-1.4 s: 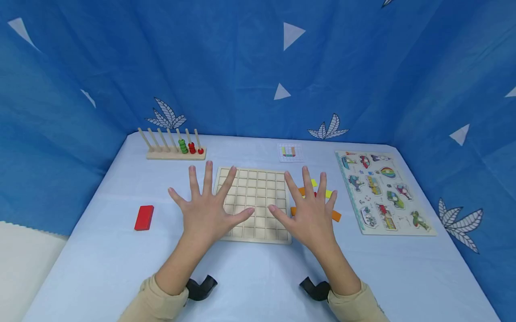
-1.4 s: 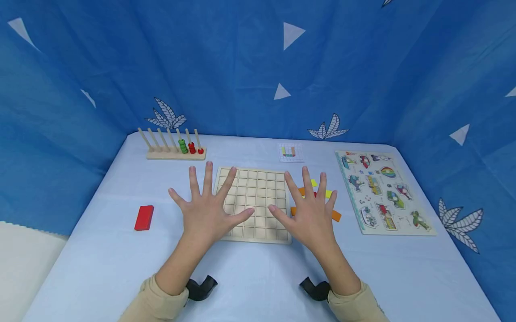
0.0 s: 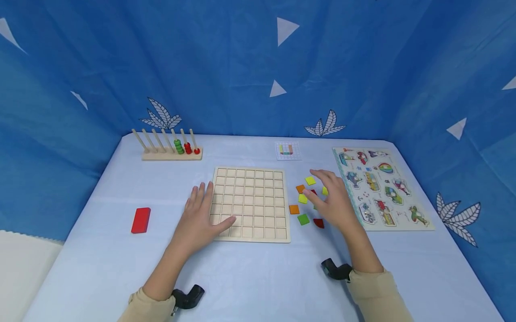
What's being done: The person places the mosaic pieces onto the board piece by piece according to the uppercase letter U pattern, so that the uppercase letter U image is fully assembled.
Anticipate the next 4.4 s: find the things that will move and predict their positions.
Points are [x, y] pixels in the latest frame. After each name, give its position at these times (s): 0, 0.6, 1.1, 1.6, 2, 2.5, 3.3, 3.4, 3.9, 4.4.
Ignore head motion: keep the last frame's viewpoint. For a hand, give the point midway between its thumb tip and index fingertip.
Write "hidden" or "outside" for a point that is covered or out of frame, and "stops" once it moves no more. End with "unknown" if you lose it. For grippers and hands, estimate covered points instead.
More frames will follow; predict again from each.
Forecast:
yellow square tile: [310, 181] [310, 181] [310, 181] [310, 180] [311, 179] [306, 173] [262, 175] [256, 176] [239, 178] [231, 178]
left hand: [221, 201] [221, 213] unknown
right hand: [307, 182] [310, 177] [310, 178] [309, 180] [310, 181] [306, 174] [261, 175] [255, 175] [236, 177] [229, 178]

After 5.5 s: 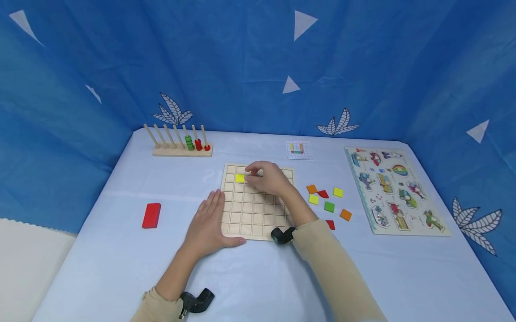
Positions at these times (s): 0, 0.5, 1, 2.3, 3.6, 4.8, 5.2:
yellow square tile: [339, 192] [339, 192] hidden [339, 191] [305, 178] [240, 182] [240, 183]
right hand: [244, 175] [283, 176] [321, 180] [337, 188] [304, 177] [237, 184] [236, 186]

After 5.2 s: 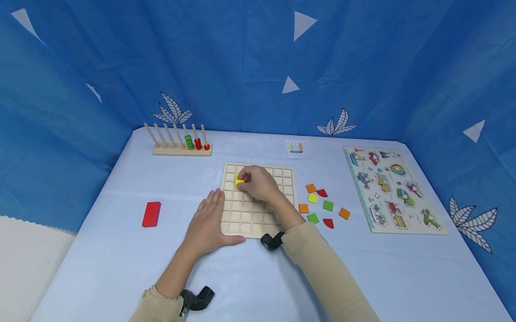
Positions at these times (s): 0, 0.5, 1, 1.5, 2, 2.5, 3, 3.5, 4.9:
yellow square tile: [313, 198] [313, 198] [313, 198] [313, 198] [313, 198] [313, 197] [312, 197] [313, 198] [266, 190]
right hand: [236, 185] [235, 187] [243, 185] [274, 186] [307, 191] [312, 196] [313, 198] [312, 199] [263, 192]

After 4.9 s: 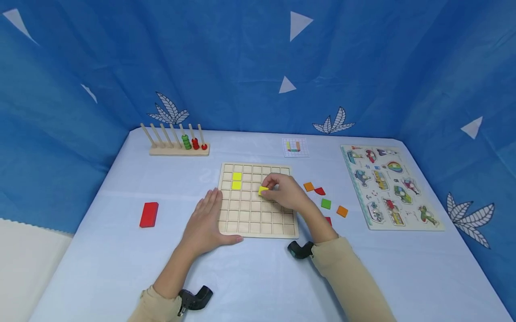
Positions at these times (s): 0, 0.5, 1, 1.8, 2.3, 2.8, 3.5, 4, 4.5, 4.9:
yellow square tile: [264, 190] [240, 192] [236, 192] stops
right hand: [261, 192] [237, 193] [232, 195] [232, 196] [237, 196] [270, 187] [315, 185] [319, 187] [320, 191] [319, 186]

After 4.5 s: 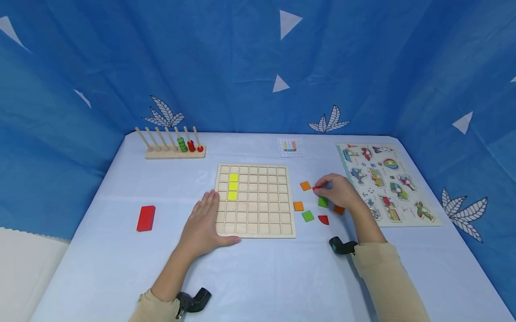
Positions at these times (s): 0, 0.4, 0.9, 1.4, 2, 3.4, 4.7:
red quarter-circle tile: [316, 188] [317, 183] [281, 188] [243, 199] [232, 202] stops
right hand: [316, 190] [315, 185] [278, 192] [240, 203] [228, 207] [244, 206] [308, 208]

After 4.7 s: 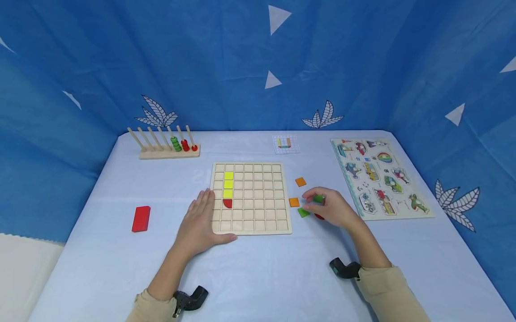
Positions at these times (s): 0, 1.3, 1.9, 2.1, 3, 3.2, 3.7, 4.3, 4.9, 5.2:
green square tile: [303, 212] [305, 212] [280, 203] [264, 203] [237, 201] stops
right hand: [303, 204] [304, 215] [279, 205] [262, 204] [235, 205] [234, 206] [235, 208] [266, 195] [303, 191] [312, 192]

